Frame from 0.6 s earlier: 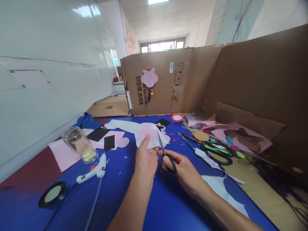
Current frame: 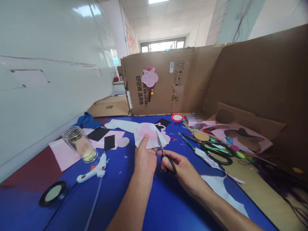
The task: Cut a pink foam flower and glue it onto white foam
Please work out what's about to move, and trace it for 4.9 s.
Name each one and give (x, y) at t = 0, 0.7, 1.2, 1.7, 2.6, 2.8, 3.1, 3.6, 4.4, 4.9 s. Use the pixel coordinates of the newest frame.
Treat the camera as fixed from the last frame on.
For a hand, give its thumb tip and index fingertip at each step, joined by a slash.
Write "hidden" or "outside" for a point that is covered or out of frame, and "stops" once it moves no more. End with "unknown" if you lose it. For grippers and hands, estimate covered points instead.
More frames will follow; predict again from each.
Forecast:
left hand: (148, 134)/(146, 130) (148, 135)/(145, 130) (149, 135)/(145, 129) (148, 134)/(144, 129) (148, 135)/(144, 130) (148, 134)/(146, 130) (153, 133)/(151, 127) (153, 133)/(155, 136) (148, 133)/(145, 128) (148, 134)/(146, 129)

